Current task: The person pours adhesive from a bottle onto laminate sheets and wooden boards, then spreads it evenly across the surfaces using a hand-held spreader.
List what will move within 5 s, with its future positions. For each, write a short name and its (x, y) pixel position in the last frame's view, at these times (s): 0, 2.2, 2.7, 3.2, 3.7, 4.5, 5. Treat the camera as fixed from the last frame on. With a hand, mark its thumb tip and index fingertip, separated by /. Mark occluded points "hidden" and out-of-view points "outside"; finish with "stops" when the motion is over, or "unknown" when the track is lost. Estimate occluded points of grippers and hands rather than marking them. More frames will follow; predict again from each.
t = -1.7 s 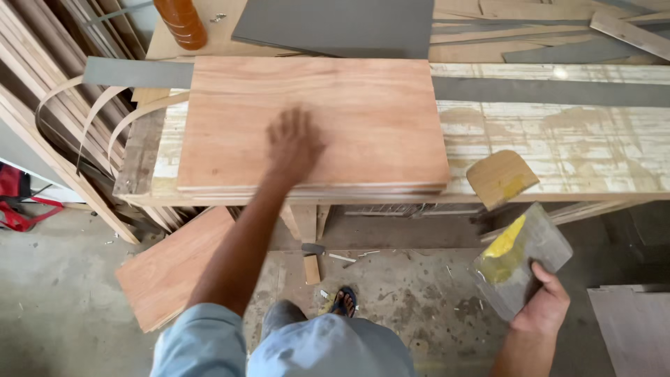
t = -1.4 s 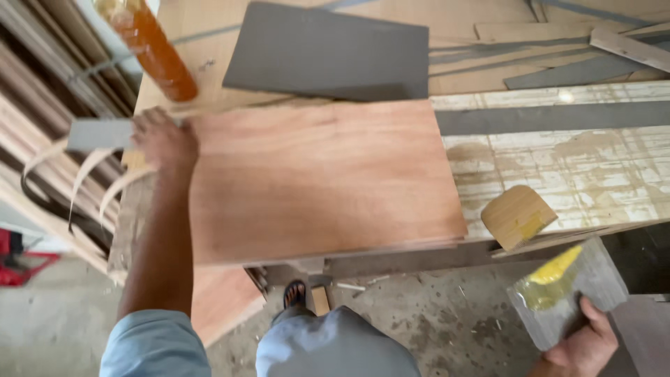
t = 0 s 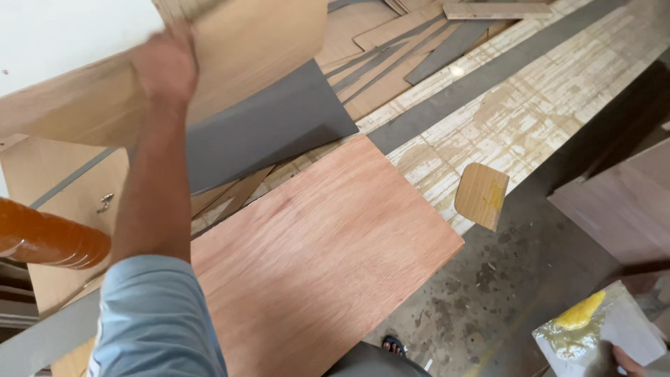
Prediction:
grey hand-held glue spreader: (599, 335) hidden hidden (528, 275) (559, 261) (511, 212) (294, 232)
plastic bottle of amber adhesive: (47, 236) (24, 224) outside (77, 283) (254, 154) (160, 272) (131, 344)
grey-backed laminate sheet: (204, 68) (303, 278) stops
left hand: (178, 45)/(177, 29) (47, 225)/outside (13, 220)/outside (148, 258)/(75, 242) (307, 165)/(319, 142) (231, 258)/(220, 233) (188, 345)/(152, 328)

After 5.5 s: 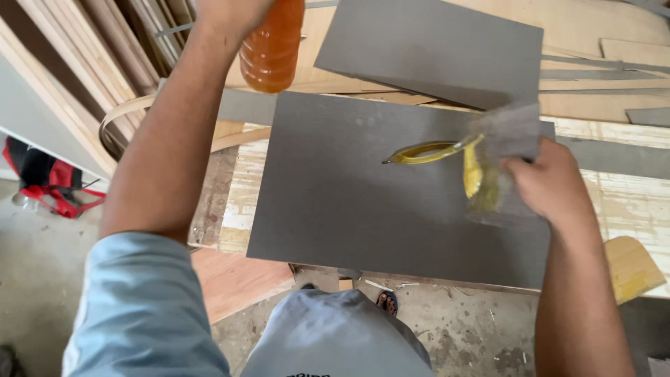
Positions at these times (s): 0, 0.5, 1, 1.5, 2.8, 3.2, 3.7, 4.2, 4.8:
grey hand-held glue spreader: (502, 164) (571, 242) (584, 178) (496, 141) (518, 137) (547, 292) (502, 156) (483, 130) (490, 305)
plastic bottle of amber adhesive: (272, 40) (281, 16) (283, 31) (282, 52) stops
left hand: (306, 3)/outside (304, 2)/outside (307, 26)/outside (443, 290)/(462, 261) (437, 287)/(460, 262) (435, 288)/(457, 262) (446, 291)/(456, 253) (453, 287)/(456, 256) (431, 268)/(429, 261)
right hand: (508, 166)/(505, 163) (584, 241)/(591, 236) (583, 201)/(590, 180) (518, 165)/(497, 141) (568, 166)/(528, 143) (598, 322)/(545, 286) (525, 186)/(503, 153) (516, 157)/(489, 136) (536, 338)/(495, 307)

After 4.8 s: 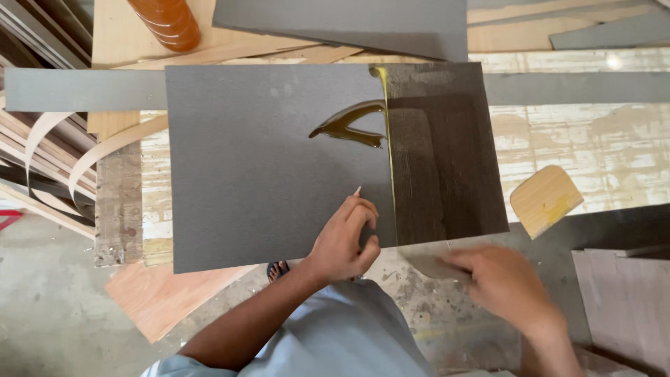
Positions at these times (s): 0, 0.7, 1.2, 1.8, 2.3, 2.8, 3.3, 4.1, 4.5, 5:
grey hand-held glue spreader: (434, 262) (374, 87) (377, 167) (342, 112) (328, 78) (353, 266) (297, 92) (294, 211) (268, 221) (251, 87)
left hand: (372, 242)/(369, 236) (310, 264)/(313, 230) (309, 265)/(312, 229) (309, 265)/(304, 221) (289, 250)/(300, 221) (252, 226)/(264, 210) (255, 270)/(239, 233) (257, 269)/(240, 231) (239, 274)/(221, 235) (228, 268)/(213, 237)
right hand: (476, 286)/(439, 263) (382, 112)/(358, 86) (418, 191)/(378, 170) (366, 142)/(335, 110) (354, 97)/(329, 78) (384, 295)/(345, 261) (306, 119)/(281, 90) (322, 229)/(298, 214) (308, 242)/(265, 214) (259, 108)/(236, 86)

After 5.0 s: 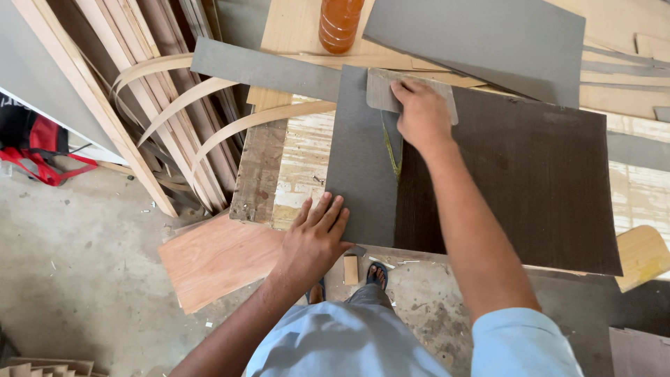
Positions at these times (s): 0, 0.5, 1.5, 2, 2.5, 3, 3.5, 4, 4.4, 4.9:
grey hand-held glue spreader: (408, 95) (400, 157) (433, 97) (479, 114) (603, 135) outside (401, 152) (458, 156) (587, 173) outside
left hand: (353, 249)/(348, 217) (354, 252)/(345, 219) (356, 250)/(346, 218) (345, 259)/(344, 220) (330, 257)/(326, 219) (345, 254)/(335, 219) (343, 249)/(338, 211) (349, 255)/(343, 214) (350, 255)/(337, 218) (350, 238)/(337, 225)
right hand: (408, 115)/(394, 92) (427, 175)/(413, 166) (438, 115)/(445, 110) (510, 124)/(471, 126) (636, 150)/(596, 151) outside (446, 163)/(423, 156) (495, 164)/(459, 169) (635, 185)/(580, 190) outside

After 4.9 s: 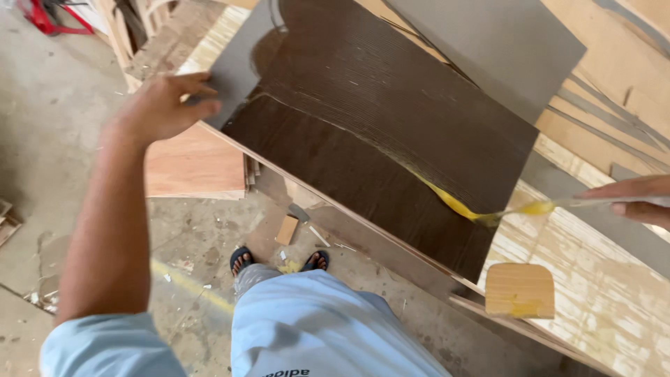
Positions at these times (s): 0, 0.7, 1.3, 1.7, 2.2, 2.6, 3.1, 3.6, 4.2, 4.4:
grey hand-held glue spreader: (586, 203) (301, 72) (382, 175) (483, 248) (603, 288) (533, 107) (342, 9) outside outside outside
grey-backed laminate sheet: (372, 117) (378, 116) (375, 121) (367, 122) (366, 119) (376, 116) (396, 124) (383, 112) (379, 102) (385, 109)
left hand: (216, 112)/(218, 101) (228, 78)/(213, 84) (228, 79)/(217, 85) (223, 76)/(214, 83) (218, 79)/(210, 86) (241, 53)/(223, 75) (255, 58)/(252, 70) (241, 54)/(228, 67) (237, 59)/(223, 72) (240, 62)/(234, 75)
right hand: (616, 214)/(584, 199) (326, 104)/(328, 107) (406, 195)/(366, 192) (513, 283)/(467, 261) (611, 304)/(579, 285) (521, 126)/(585, 166) (352, 46)/(360, 48) outside/(347, 8) outside (319, 4)/outside

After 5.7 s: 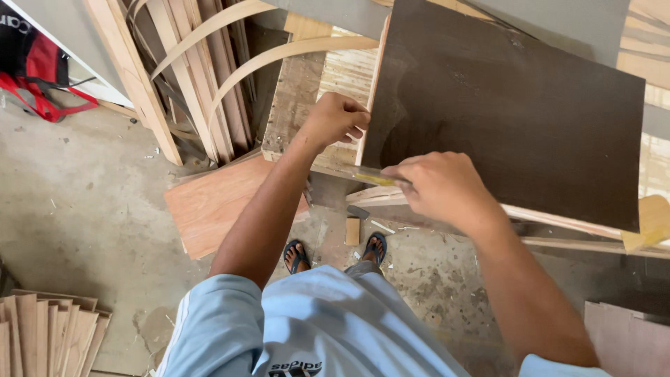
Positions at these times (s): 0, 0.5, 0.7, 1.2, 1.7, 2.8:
grey hand-held glue spreader: (381, 176) (464, 97) (479, 72) (434, 70) (437, 49) (341, 186)
left hand: (368, 125)/(369, 123) (368, 124)/(370, 130) (366, 127)/(367, 134) (366, 128)/(367, 128) (366, 161)/(365, 161) (283, 121)/(291, 119)
right hand: (408, 186)/(396, 183) (488, 125)/(464, 102) (516, 81)/(487, 67) (437, 76)/(444, 77) (434, 57)/(430, 38) (366, 202)/(372, 201)

